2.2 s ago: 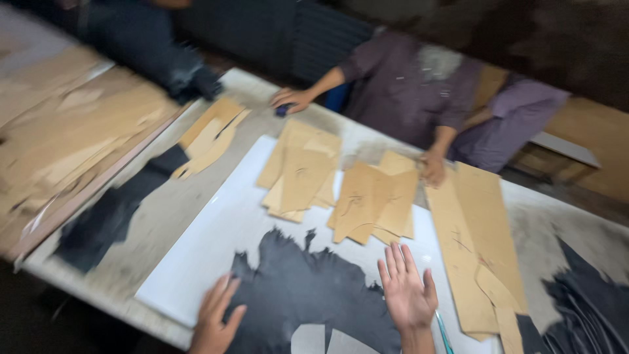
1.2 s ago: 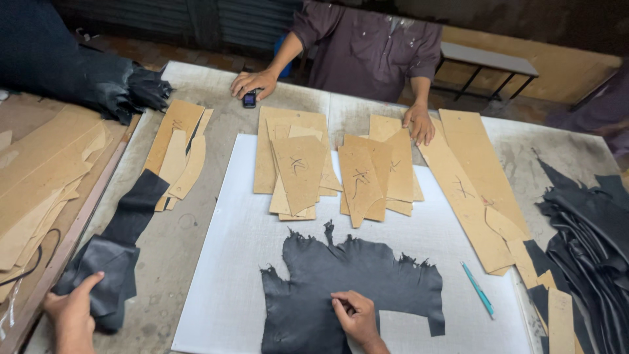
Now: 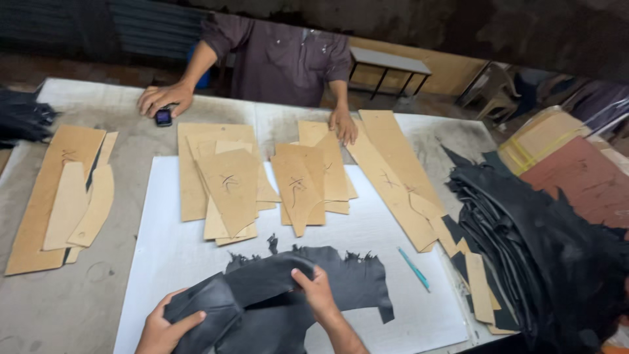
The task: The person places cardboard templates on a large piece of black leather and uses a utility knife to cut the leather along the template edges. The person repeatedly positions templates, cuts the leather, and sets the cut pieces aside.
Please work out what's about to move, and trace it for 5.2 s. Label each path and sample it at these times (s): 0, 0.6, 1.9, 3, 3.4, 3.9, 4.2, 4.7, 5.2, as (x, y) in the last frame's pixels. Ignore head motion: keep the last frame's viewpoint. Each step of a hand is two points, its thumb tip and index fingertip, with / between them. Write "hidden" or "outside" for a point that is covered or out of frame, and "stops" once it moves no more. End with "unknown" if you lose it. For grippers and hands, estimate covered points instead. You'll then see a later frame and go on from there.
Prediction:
stack of cut black leather pieces: (231, 300) (224, 294) (205, 310) (219, 287) (157, 324) (38, 346) stops
large ragged black leather piece: (319, 290) (319, 290) (319, 290) (319, 290) (319, 290) (319, 290) (319, 290) (291, 297) (285, 296)
left hand: (207, 309)/(199, 286) (195, 304)/(182, 291) (153, 331)/(152, 322) (200, 310)/(184, 294) outside/(125, 342) outside (84, 352)/(58, 341) (288, 306)/(286, 281) (325, 307)/(297, 276)
right hand: (295, 272)/(293, 264) (392, 244)/(354, 202) (228, 289)/(226, 282) (246, 324)/(234, 331) (172, 294)/(175, 282) (166, 299)/(161, 280) (329, 290)/(329, 280) (365, 276)/(376, 284) (388, 268)/(391, 262)

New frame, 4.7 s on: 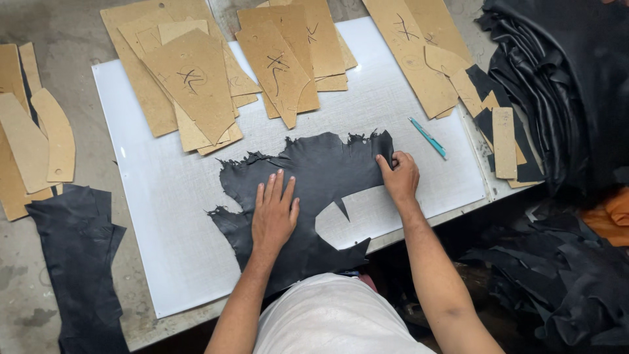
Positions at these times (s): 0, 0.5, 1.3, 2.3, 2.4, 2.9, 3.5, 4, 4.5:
teal utility knife: (429, 138) (429, 138) (421, 134) (515, 137) (517, 133) (497, 136) (522, 163) (536, 163) (494, 147)
narrow cardboard template with leather scraps: (504, 143) (504, 143) (504, 143) (506, 137) (509, 137) (456, 145) stops
cardboard template with black leather strip: (521, 146) (521, 146) (521, 146) (521, 146) (521, 146) (517, 123) (496, 128) (505, 128) (506, 124)
left hand: (298, 200)/(290, 178) (337, 195)/(302, 170) (383, 197)/(367, 169) (385, 198)/(369, 171) (385, 198)/(368, 171) (388, 197)/(371, 170) (338, 202)/(330, 187) (264, 235)/(264, 221) (264, 234)/(262, 220)
right hand: (378, 158)/(391, 163) (405, 145)/(408, 137) (438, 144)/(439, 133) (496, 147)/(524, 134) (499, 146)/(524, 135) (494, 139)/(493, 127) (508, 168)/(531, 158) (512, 168)/(532, 164) (482, 157)/(475, 147)

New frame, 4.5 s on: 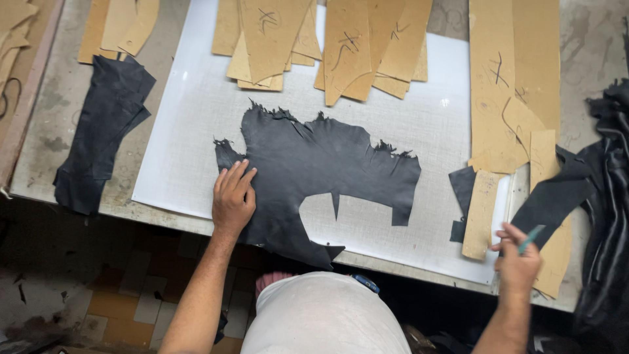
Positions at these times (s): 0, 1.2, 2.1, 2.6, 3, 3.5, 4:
teal utility knife: (529, 239) (436, 220) (436, 214) (440, 211) (439, 211) hidden hidden
tapered XL cardboard template with curved notch: (347, 49) outside (387, 22) outside (382, 41) stops
bunch of cardboard templates: (378, 41) (378, 41) (412, 18) outside (403, 35) stops
left hand: (246, 184)/(253, 171) outside (400, 57)/(405, 41) (391, 12)/outside (377, 113)/(392, 86) (281, 188)/(265, 157) (277, 189)/(262, 160)
right hand: (506, 240)/(505, 226) (434, 212)/(439, 195) (431, 211)/(436, 197) (430, 213)/(436, 199) (429, 203)/(435, 190) (371, 161)/(373, 148) (312, 153)/(310, 138)

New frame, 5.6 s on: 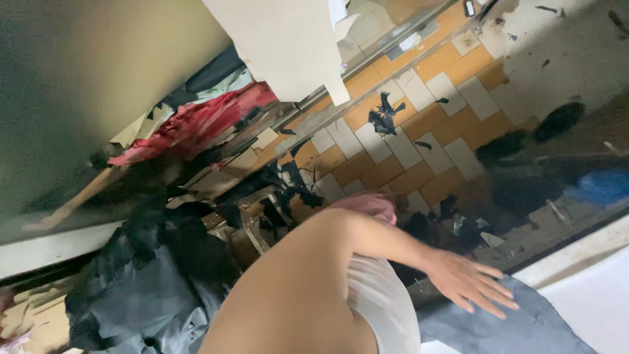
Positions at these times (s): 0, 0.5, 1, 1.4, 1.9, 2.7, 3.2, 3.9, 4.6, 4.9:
large ragged black leather piece: (501, 325) (501, 325) (501, 325) (501, 325) (501, 325) (501, 325) (501, 325) (501, 325) (501, 325) outside
left hand: (478, 326)/(524, 335) (324, 155)/(324, 133) (497, 274)/(513, 282) outside outside outside outside outside outside outside

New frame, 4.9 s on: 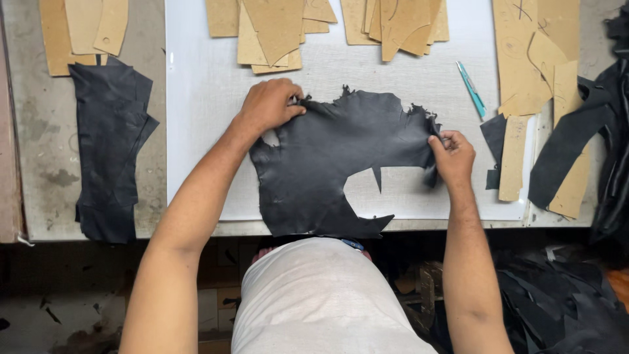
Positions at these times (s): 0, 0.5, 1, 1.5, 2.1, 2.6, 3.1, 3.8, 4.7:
large ragged black leather piece: (329, 152) (343, 91) (342, 104) (362, 121) (377, 130) (452, 29) (337, 123) (330, 130) (336, 127)
left hand: (305, 112)/(302, 98) (283, 96)/(276, 90) (300, 162)/(291, 164) (346, 206)/(341, 198) (338, 126)/(321, 126) (357, 21)/(360, 28) (286, 143)/(261, 116) (363, 163)/(368, 145) (394, 154)/(404, 128)
right hand: (431, 133)/(440, 131) (429, 132)/(434, 119) (414, 160)/(418, 156) (461, 150)/(471, 139) (406, 188)/(409, 191) (520, 97)/(544, 71) (398, 178)/(404, 159) (402, 177)/(410, 158) (400, 149)/(408, 143)

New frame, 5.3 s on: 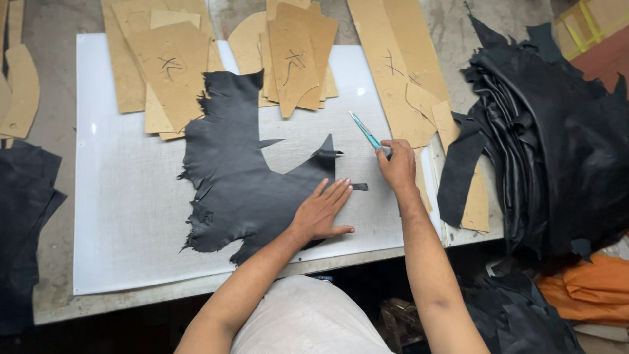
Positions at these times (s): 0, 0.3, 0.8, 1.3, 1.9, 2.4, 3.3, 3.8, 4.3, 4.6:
teal utility knife: (369, 135) (364, 128) (300, 98) (331, 84) (429, 184) (328, 185) (324, 211) (350, 180) (346, 174) (346, 167)
tapered XL cardboard template with curved notch: (294, 64) (294, 64) (281, 62) (297, 73) (356, 123) (251, 221) (254, 202) (258, 210) (272, 201) (279, 203)
left hand: (351, 229)/(346, 185) (273, 231)/(256, 194) (215, 226)/(202, 207) (210, 226)/(190, 204) (213, 267)/(216, 261) (223, 243)/(217, 222) (229, 239)/(216, 213) (238, 241)/(221, 212) (259, 241)/(237, 216) (263, 252)/(240, 218)
right hand: (378, 150)/(383, 143) (371, 139)/(373, 130) (292, 102)/(294, 93) (321, 87)/(321, 70) (412, 170)/(410, 162) (318, 188)/(315, 185) (310, 214)/(308, 202) (333, 175)/(332, 172) (331, 168)/(334, 160) (333, 168)/(336, 153)

